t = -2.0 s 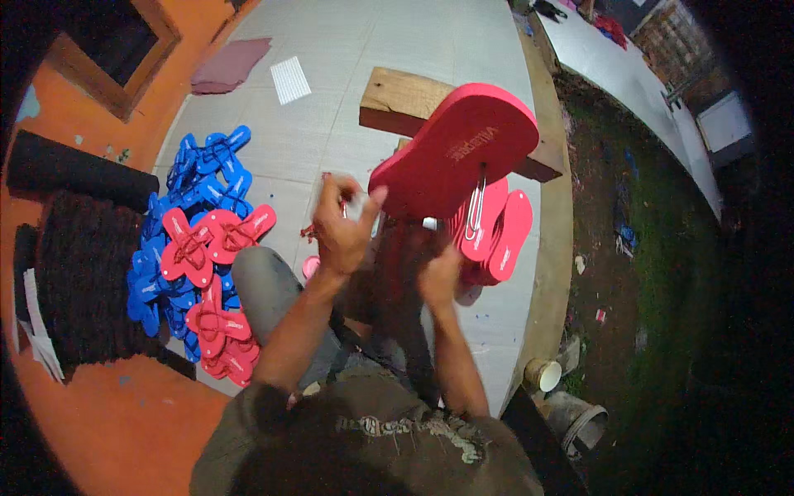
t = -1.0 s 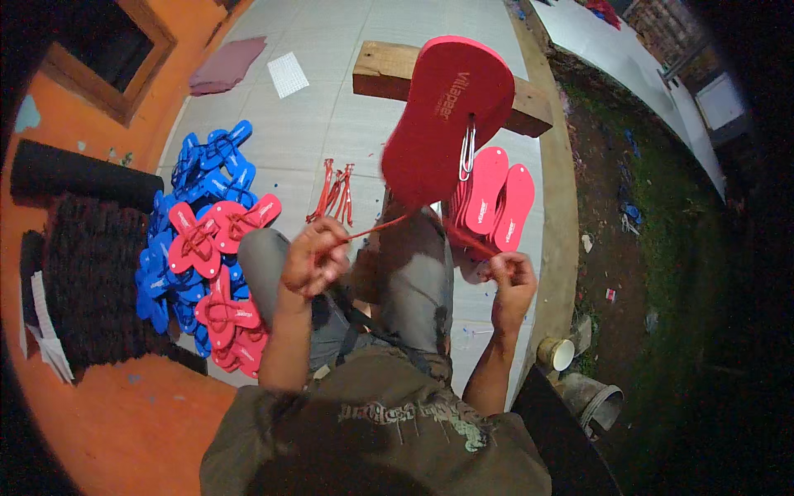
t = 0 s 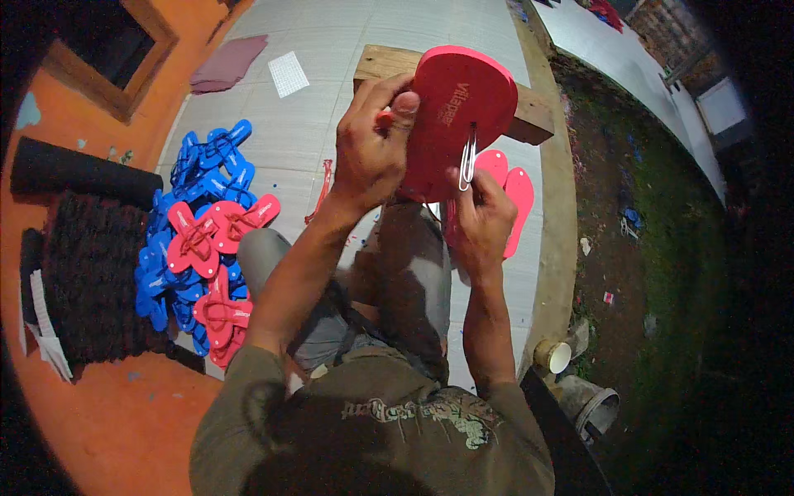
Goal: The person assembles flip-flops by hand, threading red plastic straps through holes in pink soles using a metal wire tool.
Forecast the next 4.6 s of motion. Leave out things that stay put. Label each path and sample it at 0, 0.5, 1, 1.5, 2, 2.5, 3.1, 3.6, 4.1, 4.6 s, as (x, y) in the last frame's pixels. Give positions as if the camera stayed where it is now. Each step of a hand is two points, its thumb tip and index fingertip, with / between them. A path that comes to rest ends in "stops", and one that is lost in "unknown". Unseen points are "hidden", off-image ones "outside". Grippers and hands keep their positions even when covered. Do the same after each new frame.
pink flip-flop sole: (452, 122) (454, 127) (453, 134) (446, 139) (465, 239) (477, 241) (476, 126) (482, 126) (480, 127) (491, 129)
red plastic strap: (428, 205) (444, 209) (449, 223) (437, 218) (452, 285) (432, 233) (408, 177) (455, 168) (470, 185) hidden
left hand: (408, 95)/(408, 86) (487, 112)/(461, 73) (477, 105)/(461, 88) (455, 100)/(457, 93) (435, 226)/(441, 192) (448, 215)/(452, 192) (369, 160)/(364, 141) (457, 173)/(438, 178) (456, 151)/(437, 190) (469, 89)/(452, 79)
right hand: (465, 177)/(465, 175) (478, 201)/(458, 195) (478, 175)/(461, 192) (498, 111)/(480, 112) (473, 232)/(480, 210) (483, 222)/(491, 206) (483, 119)/(500, 101) (487, 122)/(503, 102) (493, 121)/(496, 101) (495, 120)/(495, 98)

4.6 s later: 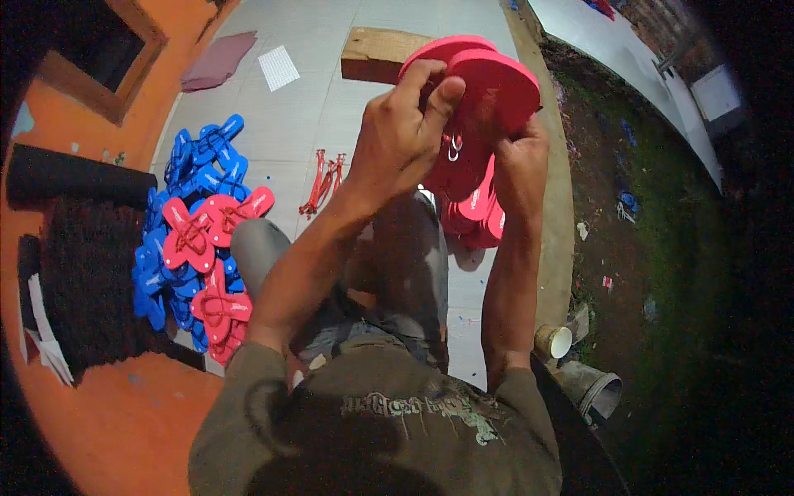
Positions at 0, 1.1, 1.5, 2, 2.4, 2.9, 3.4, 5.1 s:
pink flip-flop sole: (478, 118) (484, 51) (450, 138) (447, 142) (435, 137) (395, 146) (312, 194) (369, 177)
pink flip-flop sole: (428, 56) (428, 56) (428, 56) (428, 56) (428, 56) (428, 56) (428, 56) (441, 22)
red plastic strap: hidden (469, 113) (440, 177) (461, 109) (418, 160) (389, 168) (305, 197) hidden
left hand: (452, 79)/(436, 70) (461, 48)/(457, 48) (437, 139)/(427, 127) (430, 150)/(412, 127) (415, 188)/(403, 183) (333, 162)/(337, 159) (286, 183)/(274, 178) (447, 58)/(445, 50)
right hand: (480, 109)/(480, 87) (486, 73)/(493, 62) (457, 162)/(458, 140) (446, 144)/(454, 122) (449, 144)/(455, 125) (442, 125)/(436, 116) (380, 201)/(386, 193) outside

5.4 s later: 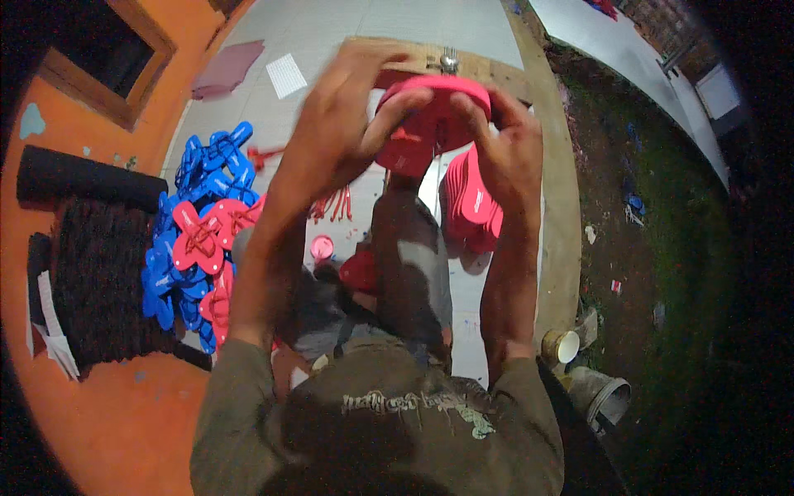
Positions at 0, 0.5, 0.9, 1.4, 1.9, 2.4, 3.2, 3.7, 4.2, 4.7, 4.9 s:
pink flip-flop sole: (428, 122) (423, 226) (425, 204) (426, 195) (452, 182) (473, 127) (436, 89) stops
red plastic strap: (273, 154) (420, 290) (419, 248) hidden hidden hidden (398, 199) (410, 187) (406, 196) (420, 179) (405, 172)
left hand: (422, 97)/(400, 68) (404, 237)/(384, 217) (429, 266)/(425, 248) (419, 205)/(418, 186) (439, 186)/(448, 160) (468, 155)/(437, 106) (403, 183)/(398, 178) (348, 215)/(369, 208) (405, 229)/(405, 213) (369, 244)/(376, 235) (303, 175)/(314, 171)
right hand: (454, 95)/(459, 86) (430, 234)/(426, 208) (450, 221)/(457, 196) (440, 217)/(450, 184) (480, 196)/(482, 167) (497, 160)/(520, 145) (406, 203)/(407, 191) (463, 249)/(460, 244) (428, 253)/(430, 225) (530, 221)/(529, 207) (536, 209)/(536, 199)

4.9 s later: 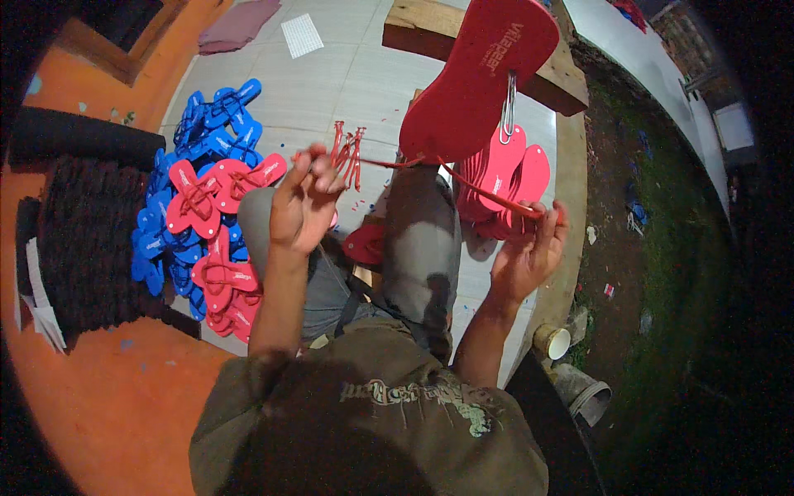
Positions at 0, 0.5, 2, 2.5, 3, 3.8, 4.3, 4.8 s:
pink flip-flop sole: (478, 81) (505, 65) (479, 78) (491, 112) (497, 212) (515, 201) (520, 208) (532, 84)
red plastic strap: (424, 161) (457, 145) (469, 170) hidden hidden hidden hidden hidden
left hand: (311, 155)/(324, 151) (522, 8)/outside (535, 37)/(495, 24) (512, 64)/(492, 51) (465, 203)/(469, 174) (485, 197)/(490, 153) (484, 205)/(492, 159) (479, 89)/(465, 84)
right hand: (553, 213)/(553, 202) (502, 117)/(500, 118) (515, 119)/(493, 150) (534, 84)/(510, 80) (502, 212)/(504, 188) (534, 192)/(539, 185) (534, 198)/(538, 184) (525, 90)/(550, 75)

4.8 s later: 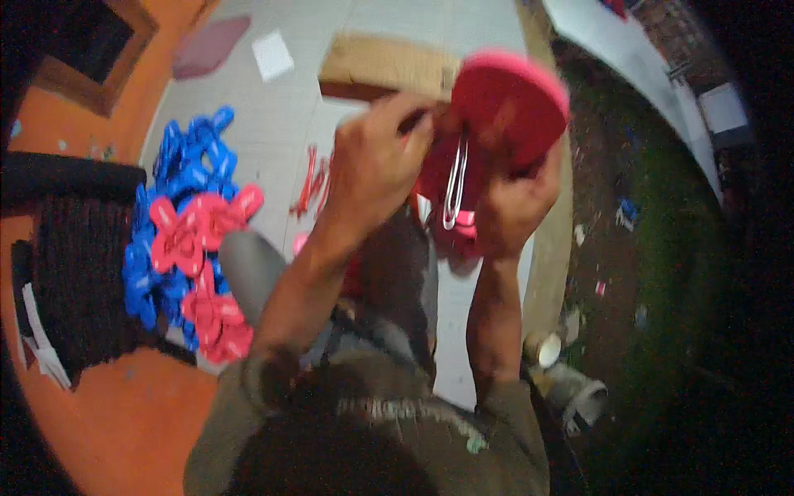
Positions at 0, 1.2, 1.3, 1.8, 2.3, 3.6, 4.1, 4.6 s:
pink flip-flop sole: (344, 280) (344, 280) (344, 280) (344, 280) hidden hidden (362, 275) (382, 315)
pink flip-flop sole: (496, 126) (482, 137) (486, 136) (477, 174) (432, 299) (364, 278) (238, 290) (314, 271)
red plastic strap: hidden (429, 216) (431, 215) (418, 291) (405, 352) (357, 291) (231, 300) (304, 277)
left hand: (433, 139)/(419, 132) (452, 180)/(447, 202) (451, 169)/(453, 192) (470, 134)/(460, 126) (403, 287)/(409, 256) (353, 298)/(317, 237) (191, 270)/(195, 254) (258, 224)/(267, 215)
right hand: (487, 136)/(518, 112) (483, 124)/(499, 89) (484, 126)/(499, 91) (484, 179)/(503, 141) (431, 298)/(441, 274) (388, 264)/(393, 245) (340, 264)/(337, 254) (426, 276)/(435, 264)

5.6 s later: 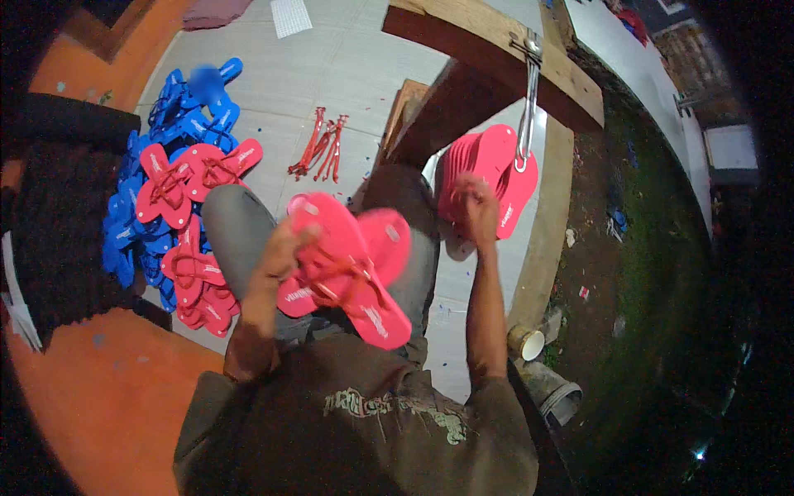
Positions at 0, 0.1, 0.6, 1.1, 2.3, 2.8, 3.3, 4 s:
pink flip-flop sole: (366, 252) (283, 191) (176, 145) (219, 122) stops
pink flip-flop sole: (347, 268) (304, 218) (177, 170) (253, 127) stops
red plastic strap: (333, 279) (273, 226) hidden hidden hidden hidden hidden hidden
red plastic strap: (345, 267) (291, 209) (169, 167) (241, 124) stops
pink flip-flop sole: (494, 159) (494, 159) (494, 159) (497, 170) (476, 205) (529, 222) (507, 190) (496, 99)
left hand: (308, 228)/(313, 210) (228, 193)/(237, 179) (153, 178)/(157, 173) (208, 200)/(198, 192) (477, 233)/(476, 192) (511, 233)/(526, 191) (466, 236)/(488, 224) (505, 81)/(481, 0)
right hand: (456, 200)/(459, 191) (490, 173)/(497, 165) (480, 230)/(485, 233) (478, 178)/(508, 178) (487, 231)/(504, 195) (529, 232)/(549, 195) (510, 245)/(525, 230) (536, 106)/(599, 117)

